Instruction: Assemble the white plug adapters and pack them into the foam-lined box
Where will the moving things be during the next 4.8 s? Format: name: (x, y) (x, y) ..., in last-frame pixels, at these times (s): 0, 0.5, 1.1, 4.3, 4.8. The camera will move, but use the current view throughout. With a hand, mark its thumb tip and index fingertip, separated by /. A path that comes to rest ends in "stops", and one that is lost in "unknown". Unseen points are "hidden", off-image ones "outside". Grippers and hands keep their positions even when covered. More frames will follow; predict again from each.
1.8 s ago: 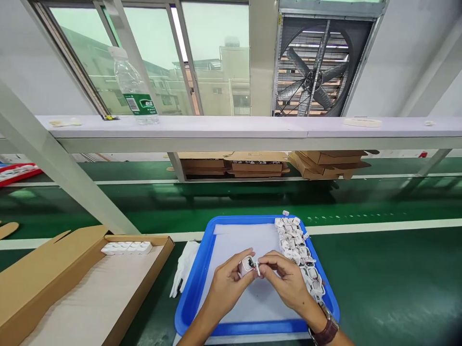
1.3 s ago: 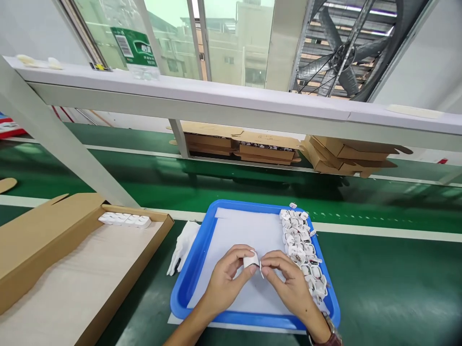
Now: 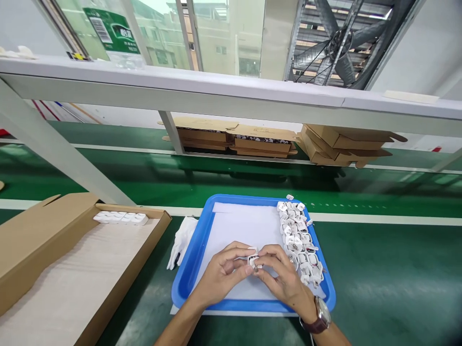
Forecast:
left hand: (251, 264)/(258, 253) (250, 262)/(256, 256) (251, 265)/(258, 260) (275, 218)/(285, 207) (275, 210)/(280, 204)
right hand: (258, 271)/(251, 263) (258, 265)/(253, 248) (259, 264)/(253, 251) (226, 286)/(234, 283) unknown

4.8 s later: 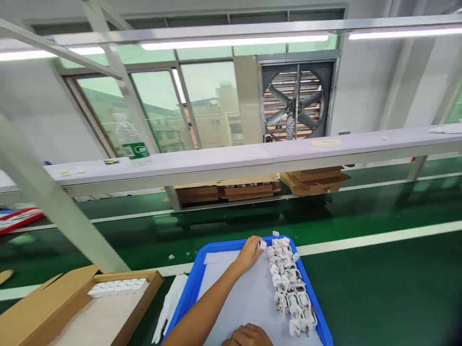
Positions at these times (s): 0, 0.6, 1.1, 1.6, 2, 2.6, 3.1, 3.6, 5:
white plug adapter: (261, 245) (224, 299) (235, 296) (230, 301) (228, 307) (229, 303) (233, 303) (232, 303) (238, 306)
left hand: (262, 249)/(266, 241) (231, 304)/(232, 276) (232, 302)/(238, 288) (230, 303)/(236, 291) (230, 302)/(233, 298) (229, 301)/(235, 290) (231, 304)/(239, 295) (229, 312)/(235, 295) (242, 320)/(241, 288)

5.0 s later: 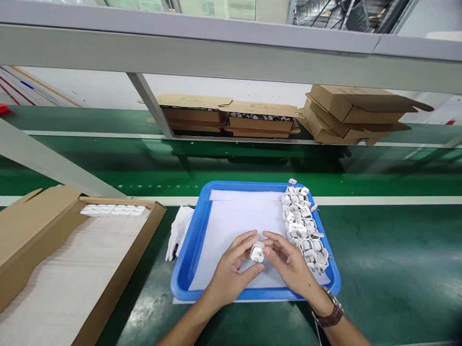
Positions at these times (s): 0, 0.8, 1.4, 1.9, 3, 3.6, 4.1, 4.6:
white plug adapter: (257, 253) (257, 252) (259, 253) (255, 251) (224, 242) (136, 217) (143, 215) (142, 212)
left hand: (262, 264)/(260, 236) (255, 260)/(260, 248) (256, 257)/(263, 244) (260, 260)/(258, 241) (227, 249)/(225, 226) (141, 218)/(141, 210) (146, 216)/(149, 208) (141, 216)/(141, 200)

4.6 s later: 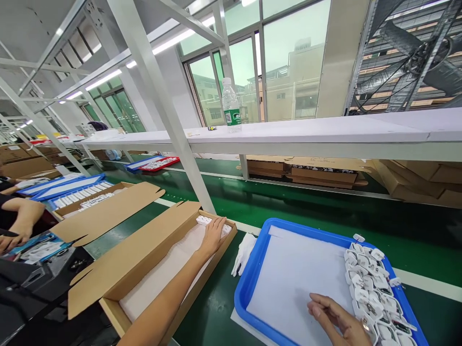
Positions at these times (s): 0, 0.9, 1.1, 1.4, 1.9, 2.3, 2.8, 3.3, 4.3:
white plug adapter: hidden (351, 255) (348, 254) (339, 250) (315, 284) (315, 286) (311, 283) stops
left hand: (226, 231)/(228, 220) (346, 256)/(360, 252) (346, 259)/(358, 253) (344, 257)/(340, 249) (319, 292)/(328, 272) (314, 290)/(314, 281) (310, 284)/(313, 279) (309, 285)/(312, 282) (307, 290)/(314, 278)
right hand: (314, 303)/(308, 300) (314, 319)/(308, 328) (314, 318)/(309, 325) (314, 321)/(308, 326) (333, 303)/(331, 284) (328, 293)/(325, 284) (323, 295)/(323, 291) (325, 307)/(310, 288) (318, 309)/(311, 283)

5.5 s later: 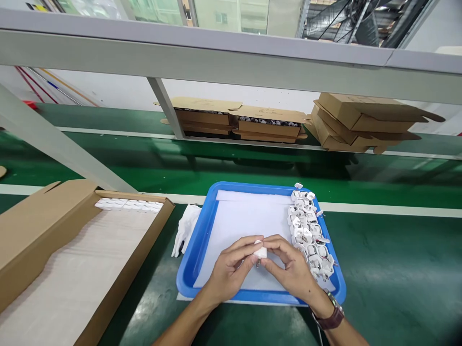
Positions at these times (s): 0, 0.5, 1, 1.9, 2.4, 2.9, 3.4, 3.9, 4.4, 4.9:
white plug adapter: (261, 254) (259, 253) (259, 255) (257, 244) (252, 247) (251, 249) (252, 248) (256, 250) (260, 252) (259, 253)
left hand: (256, 258)/(267, 246) (256, 259)/(267, 249) (255, 257)/(262, 249) (255, 254)/(259, 246) (252, 248)/(255, 242) (253, 249)/(252, 243) (252, 252)/(254, 238) (255, 256)/(259, 244) (257, 261)/(261, 250) (255, 257)/(261, 251)
right hand: (264, 259)/(260, 247) (266, 257)/(257, 246) (264, 261)/(257, 245) (268, 250)/(269, 257) (266, 258)/(263, 249) (266, 263)/(254, 262) (270, 259)/(258, 252) (266, 262)/(255, 258) (264, 258)/(258, 243) (263, 258)/(257, 244)

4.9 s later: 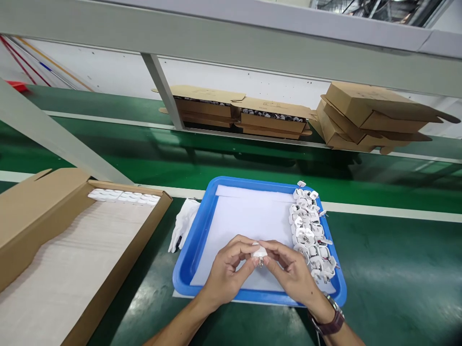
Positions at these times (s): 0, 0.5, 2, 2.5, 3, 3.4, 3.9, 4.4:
white plug adapter: (260, 254) (257, 255) (78, 207) (82, 207) (85, 208) stops
white plug adapter: hidden hidden hidden hidden hidden (311, 260) (309, 268) (268, 256)
left hand: (256, 258)/(262, 252) (263, 261)/(264, 243) (92, 206)/(84, 204) (138, 209)/(138, 209) (147, 208)/(153, 206) (258, 224)/(260, 227) (295, 261)/(294, 262) (259, 260)/(266, 235)

